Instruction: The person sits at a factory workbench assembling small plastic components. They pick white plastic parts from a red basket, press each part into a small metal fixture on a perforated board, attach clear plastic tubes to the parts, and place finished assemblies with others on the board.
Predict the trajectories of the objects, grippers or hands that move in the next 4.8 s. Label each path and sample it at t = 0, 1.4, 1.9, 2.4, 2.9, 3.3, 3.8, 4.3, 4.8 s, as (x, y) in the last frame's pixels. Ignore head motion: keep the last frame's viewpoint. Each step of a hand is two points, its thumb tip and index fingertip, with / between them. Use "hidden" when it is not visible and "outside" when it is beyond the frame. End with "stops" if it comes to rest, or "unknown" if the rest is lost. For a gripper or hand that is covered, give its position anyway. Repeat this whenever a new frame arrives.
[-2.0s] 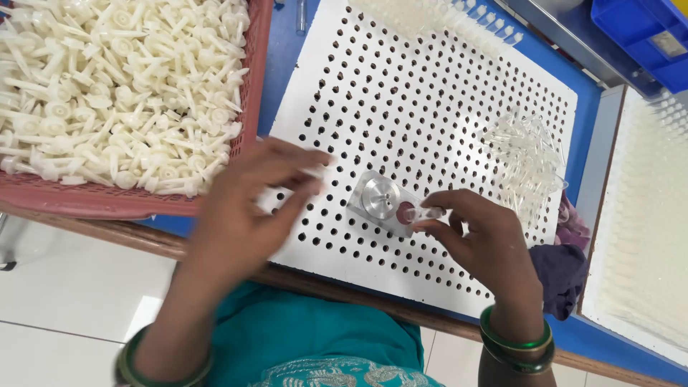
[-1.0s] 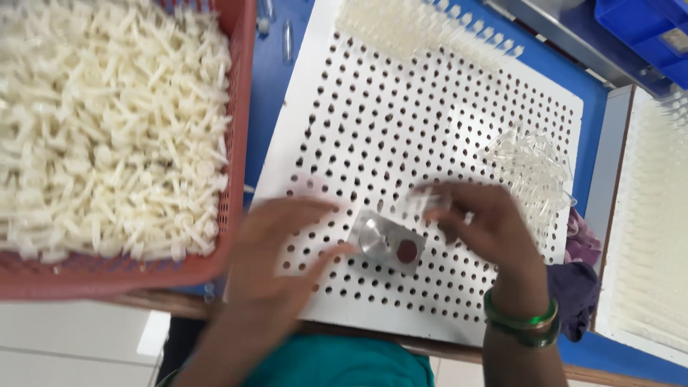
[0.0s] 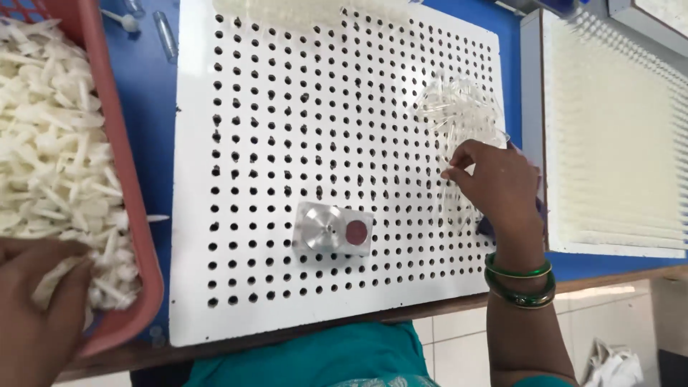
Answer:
clear plastic tube: (449, 172) (380, 239) (374, 235) (348, 22) (343, 13) hidden hidden hidden hidden
white plastic stem part: (73, 264) (298, 262) (349, 249) (332, 26) (333, 20) hidden hidden hidden hidden
clear plastic tube: hidden hidden hidden hidden hidden (419, 186) (368, 233) (372, 238) (366, 239)
white plastic stem part: hidden hidden hidden hidden hidden (68, 254) outside (299, 254) (343, 249)
left hand: (79, 270)/(78, 255) (305, 272)/(297, 234) (333, 277)/(343, 239) outside (77, 253)/(61, 226) (69, 264)/(58, 255) outside (301, 267)/(281, 209) (338, 261)/(334, 237)
right hand: (444, 174)/(460, 167) (380, 251)/(383, 232) (383, 235)/(366, 230) (345, 24)/(354, 11) (326, 20)/(338, 4) (409, 185)/(426, 174) (377, 242)/(367, 224) (382, 252)/(385, 233) (383, 239)/(363, 231)

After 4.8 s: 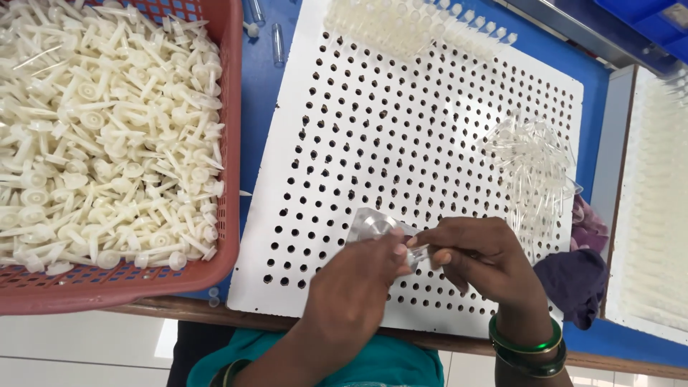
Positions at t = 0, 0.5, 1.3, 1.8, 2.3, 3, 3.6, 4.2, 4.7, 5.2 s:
clear plastic tube: (424, 254) (443, 53) hidden hidden hidden hidden hidden hidden hidden hidden
white plastic stem part: (409, 257) (426, 56) hidden hidden hidden hidden hidden hidden hidden hidden
clear plastic tube: hidden hidden (513, 225) (459, 267) (421, 250) (419, 257) (471, 78) hidden hidden hidden
white plastic stem part: hidden hidden (161, 185) (135, 197) (118, 176) (402, 266) (453, 78) hidden hidden hidden
clear plastic tube: hidden hidden hidden hidden hidden hidden hidden (510, 133) (528, 129) (431, 244)
white plastic stem part: hidden hidden hidden hidden hidden hidden hidden hidden (147, 215) (179, 204)
left hand: (399, 268)/(405, 243) (167, 209)/(114, 184) (164, 195)/(160, 180) (125, 173)/(126, 166) (137, 171)/(131, 159) (393, 275)/(379, 224) (153, 192)/(66, 145) (154, 206)/(138, 187) (160, 220)/(150, 200) (192, 202)/(186, 177)
right hand: (440, 258)/(422, 245) (443, 53)/(448, 37) (506, 229)/(527, 231) (456, 274)/(462, 258) (425, 263)/(421, 243) (428, 257)/(418, 246) (469, 85)/(478, 72) (515, 129)/(512, 128) (527, 138)/(534, 127) (436, 260)/(428, 236)

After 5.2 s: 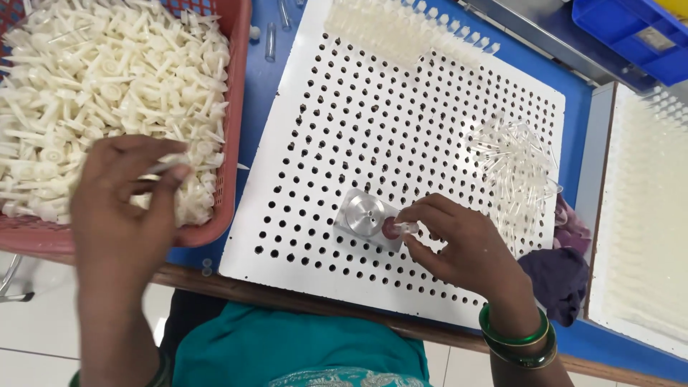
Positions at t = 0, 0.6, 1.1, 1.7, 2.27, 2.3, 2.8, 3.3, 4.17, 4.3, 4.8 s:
clear plastic tube: (404, 228) (411, 226) (407, 184) (450, 28) hidden hidden hidden hidden hidden hidden hidden
white plastic stem part: (167, 166) (388, 228) (395, 186) (436, 33) hidden hidden hidden hidden hidden hidden hidden
clear plastic tube: hidden hidden hidden hidden hidden hidden (493, 118) (407, 229) (410, 225) (409, 224) (403, 230)
white plastic stem part: hidden hidden hidden hidden hidden hidden (163, 170) (139, 137) (374, 234) (387, 229) (384, 229)
left hand: (179, 166)/(175, 142) (379, 234)/(371, 186) (302, 210)/(315, 182) (137, 182)/(121, 153) (158, 177)/(155, 160) (158, 177)/(156, 159) (161, 175)/(163, 165) (142, 144)/(130, 137) (371, 241)/(370, 201) (378, 238)/(376, 199) (376, 237)/(380, 214)
right hand: (408, 243)/(401, 220) (425, 234)/(411, 216) (427, 186)/(412, 182) (446, 32)/(452, 25) (492, 76)/(489, 69) (497, 87)/(492, 80) (483, 126)/(494, 113) (406, 241)/(407, 223) (416, 238)/(414, 224) (414, 232)/(411, 211) (421, 222)/(400, 222)

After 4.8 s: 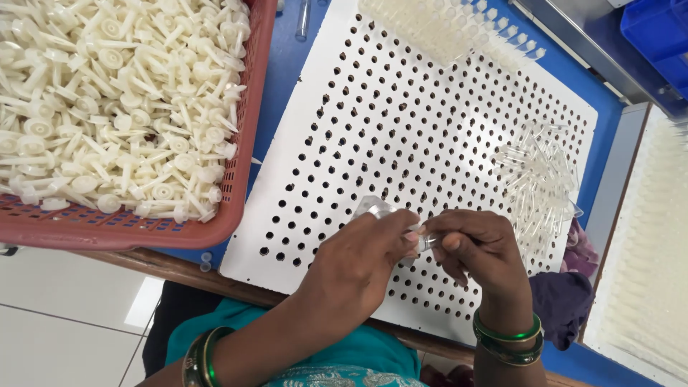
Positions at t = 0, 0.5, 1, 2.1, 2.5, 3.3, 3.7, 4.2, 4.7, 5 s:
clear plastic tube: (430, 241) (427, 246) (432, 247) (597, 127) hidden hidden hidden hidden hidden hidden
white plastic stem part: (415, 241) (408, 248) (417, 252) (579, 126) hidden hidden hidden hidden hidden hidden
clear plastic tube: hidden hidden hidden hidden (601, 124) (429, 241) (454, 254) (446, 255) (538, 106) (527, 53)
white plastic stem part: hidden hidden hidden hidden (201, 145) (106, 125) (385, 237) (434, 256) (522, 104) (512, 55)
left hand: (405, 247)/(413, 224) (395, 251)/(387, 220) (405, 268)/(411, 243) (202, 177)/(192, 164) (202, 157)/(200, 134) (144, 117)/(132, 113) (379, 241)/(385, 218) (415, 264)/(431, 247) (160, 161)/(90, 115) (180, 181)/(159, 148)
right hand: (451, 236)/(426, 232) (449, 260)/(431, 239) (440, 251)/(425, 239) (590, 126)/(591, 118) (590, 130)/(594, 121) (425, 254)/(437, 233) (454, 266)/(465, 249) (466, 254)/(444, 244) (534, 119)/(539, 101) (515, 64)/(535, 40)

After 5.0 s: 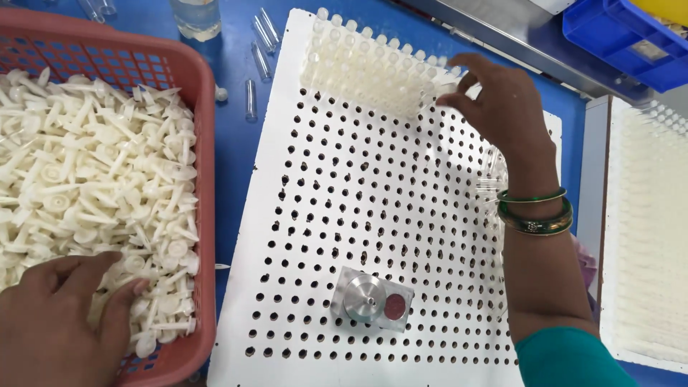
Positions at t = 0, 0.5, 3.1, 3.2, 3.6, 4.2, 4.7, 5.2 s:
red plastic basket of white parts: (84, 210) (28, 207) (26, 199) (62, 224) (93, 226) stops
clear plastic tube: hidden hidden hidden hidden (509, 156) (459, 177) (402, 272) (409, 272)
white plastic stem part: hidden hidden hidden hidden hidden (133, 259) (356, 298) (350, 291)
left hand: (136, 285)/(108, 257) (49, 266)/(10, 255) (88, 257)/(39, 250) (92, 282)/(51, 258) (136, 260)/(132, 215) (146, 260)/(135, 244) (350, 312)/(358, 289) (350, 303)/(345, 287)
right hand: (443, 96)/(455, 71) (458, 167)/(471, 146) unknown

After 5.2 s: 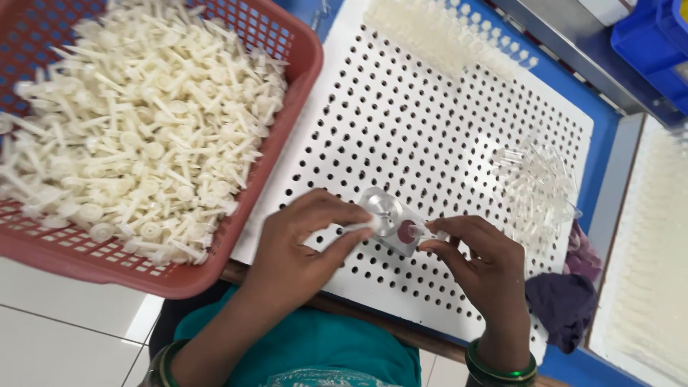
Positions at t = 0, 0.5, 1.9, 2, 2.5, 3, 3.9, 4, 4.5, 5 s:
clear plastic tube: (424, 232) (415, 234) (493, 68) (502, 64) hidden hidden hidden hidden hidden hidden
white plastic stem part: (368, 225) (311, 202) (475, 70) (482, 66) hidden hidden hidden hidden hidden hidden
clear plastic tube: hidden hidden hidden hidden (523, 151) (459, 202) (427, 246) (423, 244) (452, 152) (515, 72)
white plastic stem part: hidden hidden hidden hidden (185, 177) (168, 143) (403, 250) (402, 247) (436, 152) (499, 70)
left hand: (365, 236)/(364, 220) (306, 211)/(314, 199) (170, 175)/(151, 135) (183, 180)/(164, 145) (185, 184)/(183, 165) (161, 154)/(176, 138) (395, 258)/(390, 208) (392, 255)/(391, 207) (300, 195)/(289, 162) (173, 180)/(167, 166)
right hand: (424, 245)/(434, 227) (407, 249)/(421, 225) (498, 70)/(507, 58) (497, 67)/(510, 58) (524, 147)/(526, 144) (462, 218)/(453, 193) (441, 250)/(433, 239) (436, 249)/(427, 238) (465, 164)/(457, 147) (495, 88)/(512, 60)

